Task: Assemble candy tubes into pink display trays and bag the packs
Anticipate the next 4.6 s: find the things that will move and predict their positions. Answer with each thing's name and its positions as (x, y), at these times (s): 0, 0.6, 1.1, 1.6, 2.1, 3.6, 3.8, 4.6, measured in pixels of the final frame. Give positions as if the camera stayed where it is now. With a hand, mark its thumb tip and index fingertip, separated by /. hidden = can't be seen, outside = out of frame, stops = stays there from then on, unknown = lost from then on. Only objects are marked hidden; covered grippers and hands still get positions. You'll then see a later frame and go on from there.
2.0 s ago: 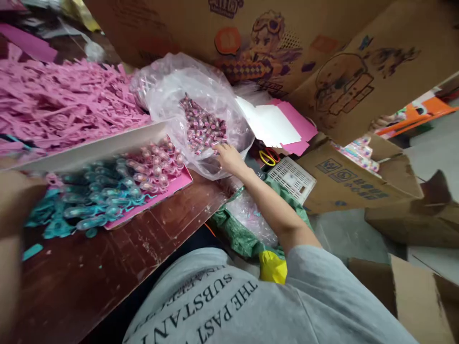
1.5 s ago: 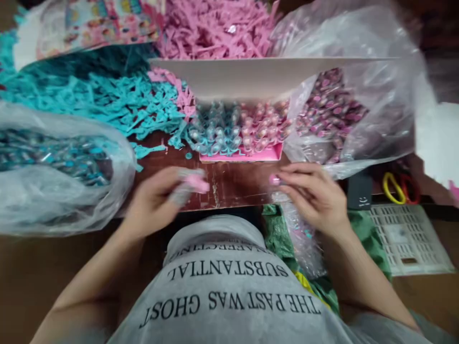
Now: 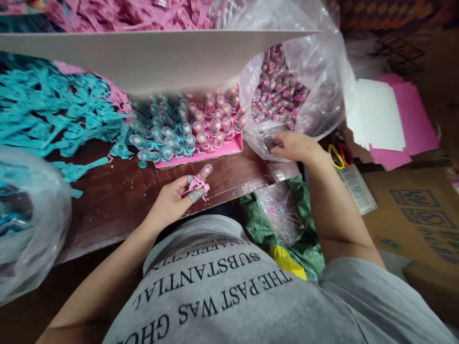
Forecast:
pink plastic tube holder: (196, 186) (220, 181) (215, 187) (223, 190) (229, 138) hidden hidden hidden
clear candy tube with pink cap: (204, 174) (225, 167) (230, 177) (230, 174) hidden hidden hidden hidden
clear candy tube with pink cap: hidden (239, 182) (230, 192) (240, 187) (247, 135) hidden hidden hidden
left hand: (208, 190)/(204, 185) (229, 187)/(222, 182) (217, 190)/(214, 188) (226, 192)/(224, 202) (215, 140)/(218, 150) (72, 132)/(139, 108) (44, 124)/(122, 102) unknown

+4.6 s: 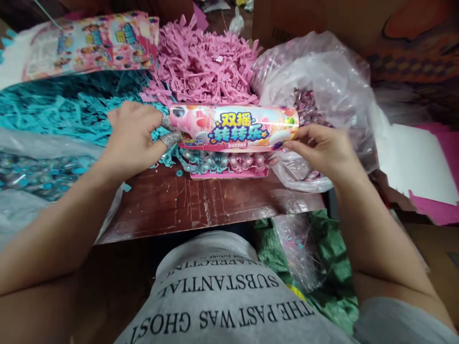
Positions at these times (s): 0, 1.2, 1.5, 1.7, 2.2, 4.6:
pink printed display box: (231, 140) (213, 145) (215, 147) (226, 144) (231, 146) (230, 160)
right hand: (286, 143)/(287, 143) (276, 155)/(275, 160) (271, 166)/(270, 166) (291, 142)/(288, 128) (251, 130)/(251, 103) unknown

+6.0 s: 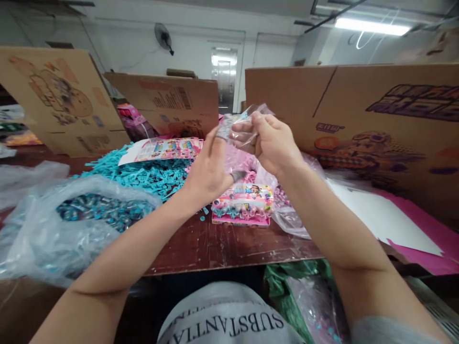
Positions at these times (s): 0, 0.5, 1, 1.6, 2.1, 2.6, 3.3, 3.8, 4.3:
pink printed display box: (243, 204) (243, 204) (243, 204) (244, 201) (245, 215) (253, 239) (253, 239) (245, 238) (251, 239)
clear plastic packaging bag: (242, 132) (176, 159) (239, 276) (241, 259) (244, 275) (252, 309) (249, 304) (244, 299) (250, 295)
right hand: (251, 104)/(248, 121) (260, 176)/(260, 164) (282, 218)/(289, 234) (275, 227)/(279, 234) (274, 247)/(272, 242) (288, 278)/(285, 272) (296, 283)/(299, 290) (292, 274)/(290, 278) (296, 266)/(291, 267)

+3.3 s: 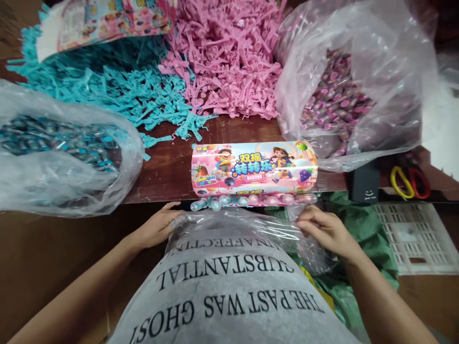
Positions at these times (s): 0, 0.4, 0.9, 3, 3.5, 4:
pink printed display box: (254, 173) (244, 172) (251, 175) (252, 172) (250, 173) (257, 178)
clear plastic packaging bag: (240, 234) (238, 221) (244, 222) (257, 214) (253, 214) (262, 219)
left hand: (185, 223)/(189, 226) (190, 216)/(200, 214) (195, 220)/(204, 217) (195, 218)/(198, 206) (193, 205)/(199, 200) (199, 211)/(204, 206)
right hand: (298, 222)/(299, 226) (293, 205)/(289, 206) (302, 202)/(294, 201) (300, 155)/(297, 158) (297, 161)/(298, 165) (298, 159)/(301, 163)

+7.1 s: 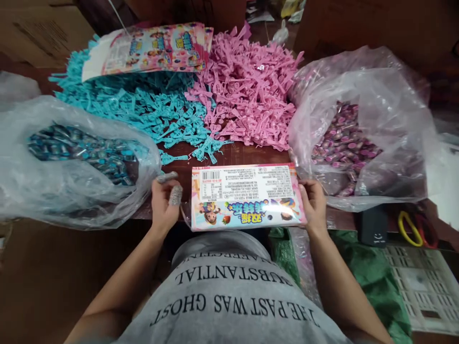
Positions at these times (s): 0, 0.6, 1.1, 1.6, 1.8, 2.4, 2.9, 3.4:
clear plastic packaging bag: (242, 199) (246, 204) (244, 194) (251, 197) (250, 198) (247, 203) (229, 215) (252, 204)
left hand: (181, 185)/(179, 174) (191, 192)/(179, 156) unknown
right hand: (299, 184)/(295, 185) (320, 186)/(318, 198) (354, 174)/(350, 190) (357, 159)/(356, 175) (360, 152)/(359, 160) (270, 131)/(264, 132) (166, 199)/(196, 186) (253, 117)/(272, 136)

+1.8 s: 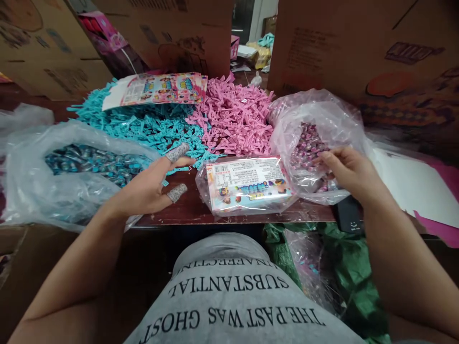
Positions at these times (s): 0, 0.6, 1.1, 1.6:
clear plastic packaging bag: (245, 187) (244, 187) (231, 194) (247, 188)
left hand: (188, 188)/(195, 161) (200, 181)/(211, 167) (201, 172)/(199, 167) (210, 177)/(212, 165)
right hand: (318, 153)/(320, 159) (255, 138)/(251, 140) (188, 180)/(206, 175) (242, 124)/(254, 134)

